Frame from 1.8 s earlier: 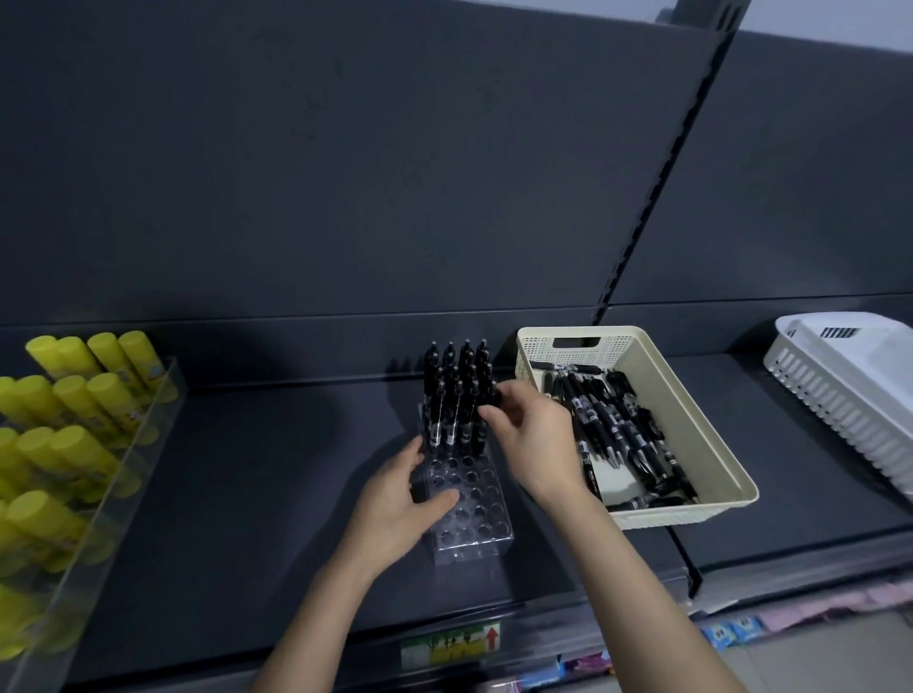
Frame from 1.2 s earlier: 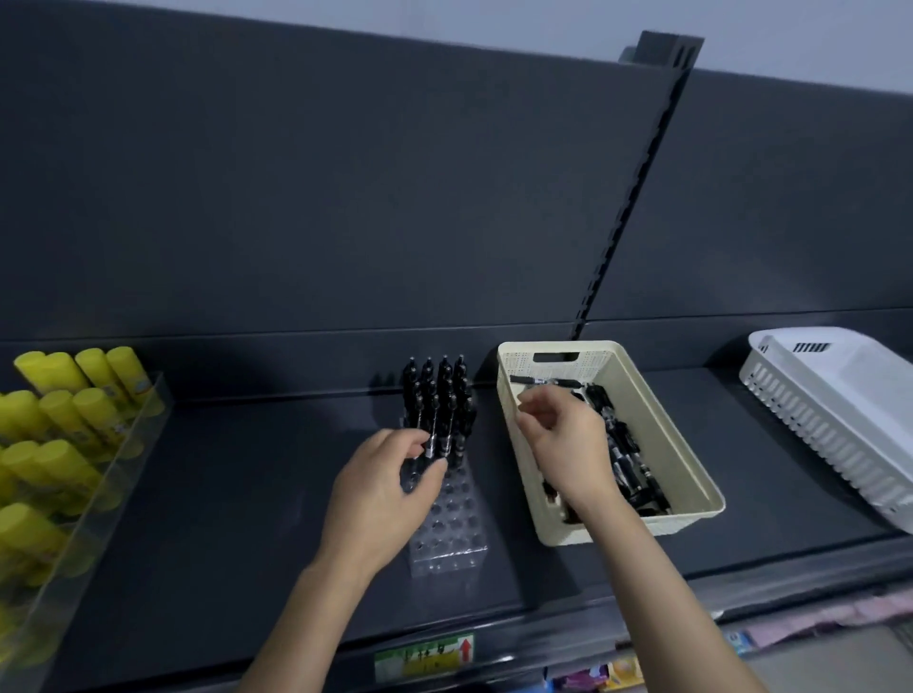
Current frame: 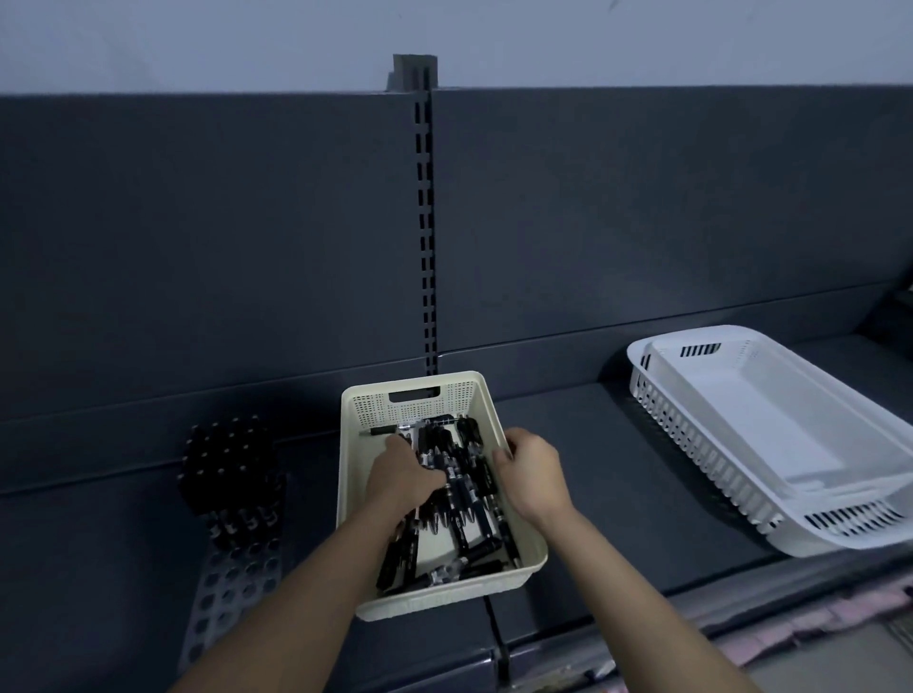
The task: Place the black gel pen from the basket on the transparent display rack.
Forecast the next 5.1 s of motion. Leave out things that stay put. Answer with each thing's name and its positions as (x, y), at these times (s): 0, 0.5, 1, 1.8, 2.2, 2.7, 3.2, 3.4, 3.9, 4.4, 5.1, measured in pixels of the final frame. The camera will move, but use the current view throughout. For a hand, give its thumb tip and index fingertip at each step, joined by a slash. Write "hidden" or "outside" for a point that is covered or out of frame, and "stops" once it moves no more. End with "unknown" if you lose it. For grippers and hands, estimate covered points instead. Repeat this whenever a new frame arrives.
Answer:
bunch of black gel pens: (422, 479) (398, 467) (343, 458) (335, 476) (344, 467) (107, 526) (12, 595) (9, 606) (34, 601) stops
black gel pen: hidden hidden hidden (433, 469) (431, 471) (330, 454) (318, 514) (324, 538) (269, 571) (274, 529) (216, 509)
left hand: (437, 475)/(402, 449) (409, 441)/(400, 433) (346, 414)/(336, 412) (343, 433)/(329, 430) (384, 418)/(359, 408) (137, 445)/(108, 452) (50, 514)/(11, 527) (47, 529)/(2, 543) (69, 530)/(32, 539) (74, 537)/(39, 544) (68, 535)/(31, 545)
right hand: (505, 448)/(498, 459) (505, 446)/(498, 457) (470, 437)/(461, 416) (404, 453)/(408, 460) (378, 469)/(378, 478) (314, 410)/(308, 446) (319, 483)/(305, 490) (317, 528)/(310, 510) (260, 567)/(262, 560) (282, 526)/(280, 534) (205, 508)/(225, 522)

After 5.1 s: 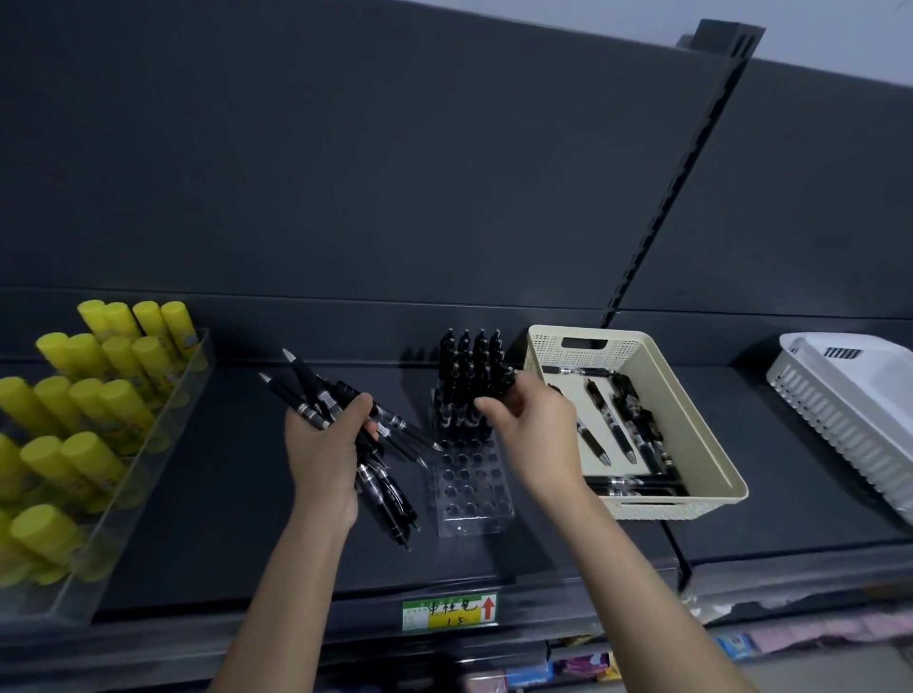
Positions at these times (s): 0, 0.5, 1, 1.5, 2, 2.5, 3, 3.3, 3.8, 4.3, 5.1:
bunch of black gel pens: (351, 446) (332, 454) (338, 457) (353, 453) (353, 453) (353, 458) (387, 455) (366, 463) (361, 466) (361, 458) (375, 469)
black gel pen: (492, 397) (449, 422) hidden hidden hidden hidden hidden hidden hidden hidden hidden
black gel pen: hidden (373, 427) (431, 437) (482, 396) (468, 413) hidden hidden hidden hidden hidden hidden
black gel pen: hidden hidden hidden hidden hidden (384, 436) (483, 422) (500, 399) (484, 418) hidden hidden
black gel pen: hidden hidden hidden hidden hidden hidden hidden hidden hidden (403, 487) (463, 434)
left hand: (367, 396)/(342, 397) (348, 405)/(321, 404) (359, 408)/(335, 409) (377, 403)/(353, 405) (376, 406)/(354, 405) (383, 409)/(362, 409) (403, 397)/(387, 396) (369, 405)/(359, 408) (364, 409)/(350, 412) (357, 409)/(350, 415) (395, 425)/(393, 431)
right hand: (478, 395)/(504, 408) (445, 407)/(473, 427) (422, 425)/(427, 419) (479, 402)/(482, 387) (471, 419)/(475, 432) (470, 431)/(463, 431) (493, 420)/(490, 410) (500, 409)/(501, 411) (486, 426)/(487, 430) (422, 494)/(422, 495) (503, 393)/(497, 408)

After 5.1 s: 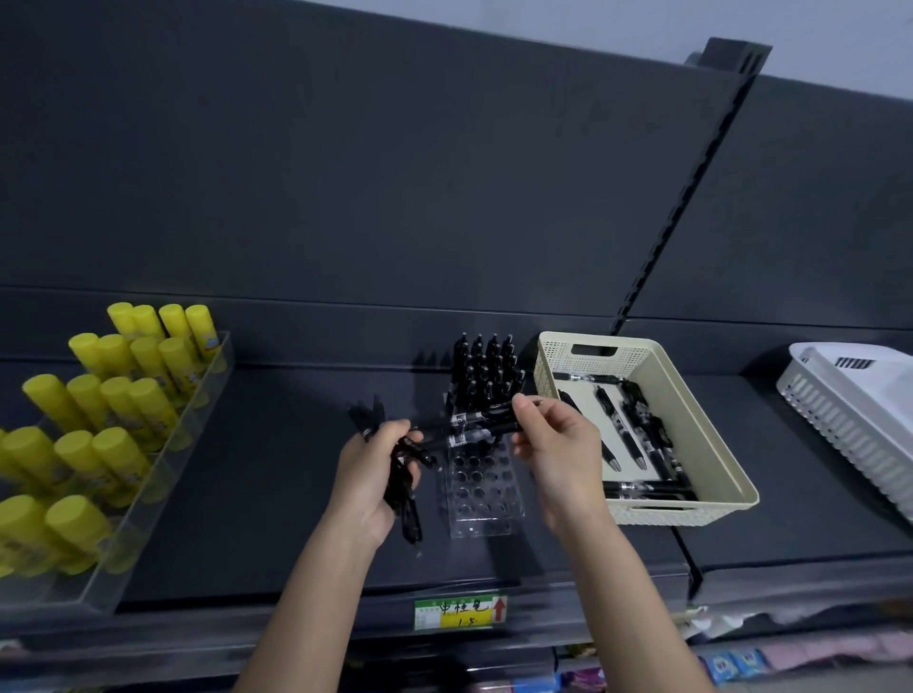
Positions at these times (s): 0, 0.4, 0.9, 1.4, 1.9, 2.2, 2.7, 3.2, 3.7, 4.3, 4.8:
bunch of black gel pens: (391, 469) (391, 470) (399, 473) (386, 469) (378, 466) (375, 468) (385, 468) (376, 484) (377, 485) (404, 472) (402, 484)
black gel pen: (478, 434) (483, 446) (495, 433) (531, 412) (513, 412) (509, 421) hidden hidden hidden hidden hidden
black gel pen: (464, 421) (473, 423) (474, 416) (465, 425) (459, 413) (455, 414) (465, 421) (494, 428) (465, 445) hidden hidden
black gel pen: hidden hidden hidden hidden hidden hidden hidden hidden hidden (428, 435) (512, 403)
left hand: (410, 426)/(408, 431) (427, 433)/(419, 434) (433, 437)/(426, 437) (421, 441)/(408, 434) (415, 436)/(399, 435) (412, 437)/(396, 436) (428, 437)/(411, 437) (382, 439)/(384, 440) (395, 442)/(390, 450) (429, 429)/(427, 431) (409, 446)/(418, 440)
right hand: (517, 396)/(511, 410) (514, 384)/(524, 412) (531, 391)/(538, 392) (532, 382)/(540, 382) (508, 399)/(518, 407) (506, 413)/(521, 422) (473, 433)/(481, 428) (494, 418)/(504, 435) (463, 432)/(469, 431) (458, 460)/(460, 457) (530, 385)/(530, 382)

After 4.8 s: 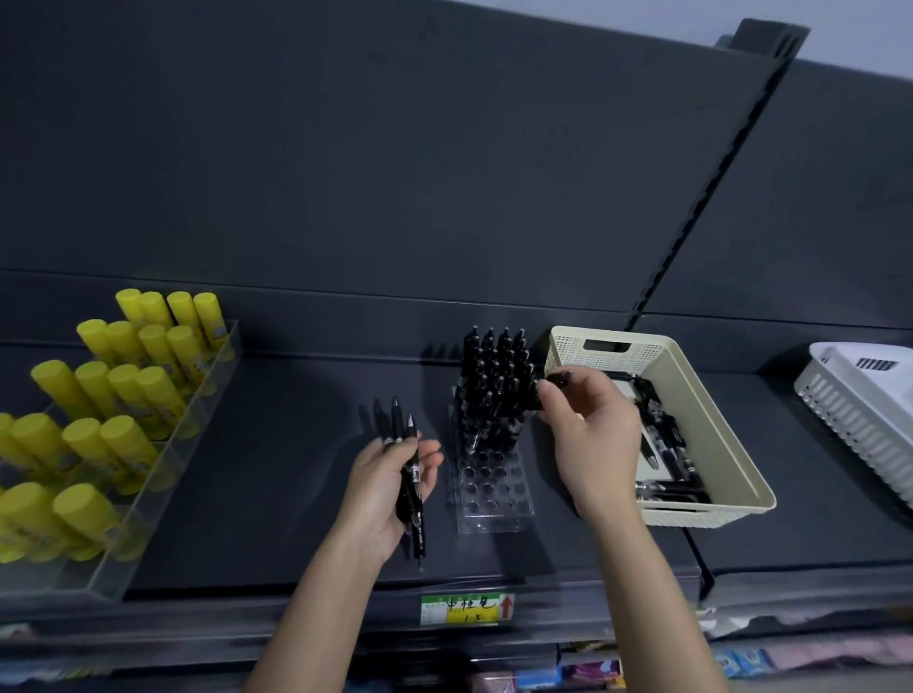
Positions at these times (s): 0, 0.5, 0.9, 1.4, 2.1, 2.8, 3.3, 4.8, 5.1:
bunch of black gel pens: (409, 479) (401, 465) (404, 458) (397, 451) (411, 460) (409, 451) hidden hidden hidden
black gel pen: (525, 400) (498, 420) (492, 423) hidden hidden hidden hidden hidden hidden
black gel pen: hidden hidden hidden (425, 471) (553, 408) (514, 428) hidden hidden hidden
black gel pen: hidden hidden hidden hidden hidden (418, 443) (449, 437) (526, 430) hidden
black gel pen: hidden hidden hidden hidden hidden (403, 456) (421, 455) (415, 435) (440, 434)
left hand: (418, 441)/(427, 435) (413, 427)/(416, 422) (415, 424)/(415, 419) (406, 421)/(410, 415) (426, 436)/(431, 430) (423, 433)/(426, 416) (438, 430)/(448, 423) (425, 432)/(418, 424) (443, 429)/(434, 423)
right hand: (544, 381)/(545, 379) (500, 406)/(503, 391) (498, 413)/(503, 408) (436, 504)/(448, 503) (564, 397)/(570, 407) (516, 422)/(518, 410) (481, 461)/(487, 460) (528, 422)/(538, 423) (479, 462)/(480, 455)

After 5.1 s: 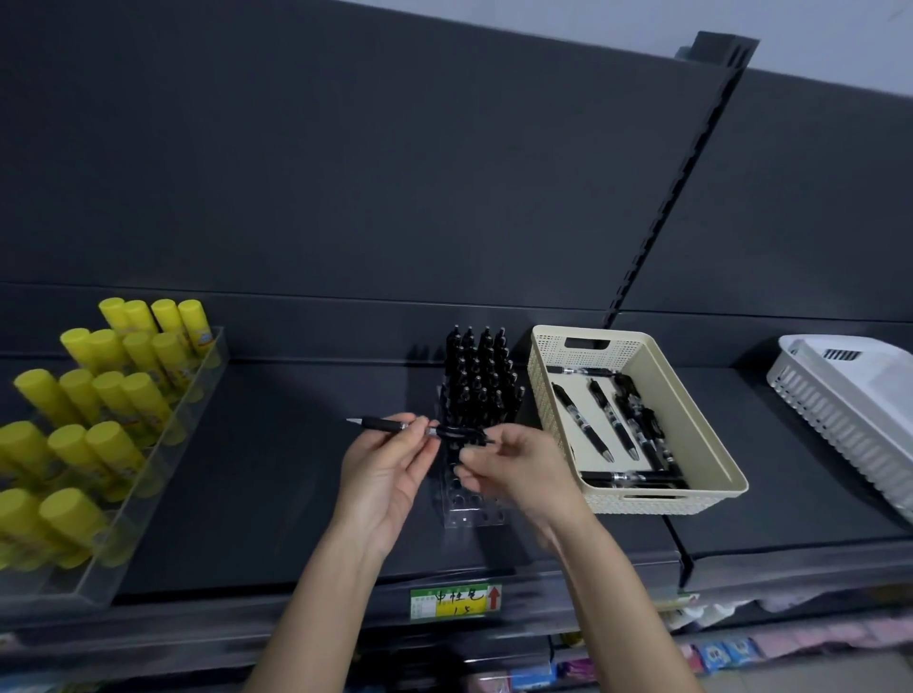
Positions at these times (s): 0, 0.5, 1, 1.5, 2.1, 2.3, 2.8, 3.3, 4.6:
black gel pen: (424, 430) (498, 399) (483, 414) (461, 447) (460, 447) (466, 443) hidden hidden hidden
bunch of black gel pens: hidden hidden hidden (632, 479) (632, 479) (632, 479) (632, 479) (604, 477) (601, 413)
left hand: (426, 425)/(418, 419) (468, 486)/(446, 434) (466, 494)/(453, 428) (469, 489)/(453, 433) (466, 492)/(457, 438) (468, 454)/(448, 407) (625, 392)/(612, 360) (644, 475)/(589, 413) (618, 411)/(584, 390)
right hand: (462, 455)/(464, 449) (512, 379)/(524, 394) (477, 397)/(480, 395) (458, 429)/(468, 437) (453, 430)/(475, 445) (481, 428)/(488, 414) (658, 391)/(646, 392) (675, 410)/(667, 376) (676, 403)/(674, 371)

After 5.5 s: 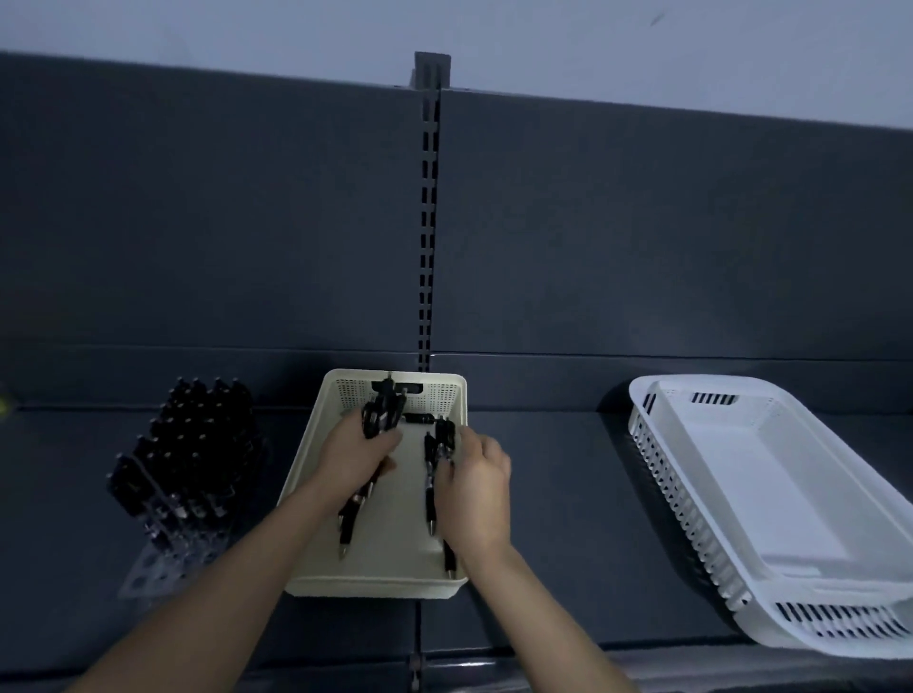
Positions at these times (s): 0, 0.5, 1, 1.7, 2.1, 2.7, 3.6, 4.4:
bunch of black gel pens: (371, 457) (329, 469) (112, 502) (59, 585) (58, 595) (22, 591) (76, 597) (40, 593)
black gel pen: hidden (357, 407) (184, 444) (164, 479) (144, 495) (157, 522) hidden hidden
black gel pen: hidden hidden hidden hidden (77, 552) (49, 545) (164, 493) (143, 540)
left hand: (395, 432)/(387, 433) (388, 446)/(382, 427) (166, 438)/(162, 443) (76, 539)/(70, 525) (83, 541)/(72, 537) (58, 528)/(37, 530) (78, 551)/(68, 552) (64, 536)/(65, 514)
right hand: (453, 459)/(456, 426) (365, 407)/(381, 436) (197, 414)/(196, 437) (175, 467)/(161, 479) (150, 476)/(136, 495) (150, 499)/(162, 506) (166, 482)/(161, 486) (158, 507)/(157, 506)

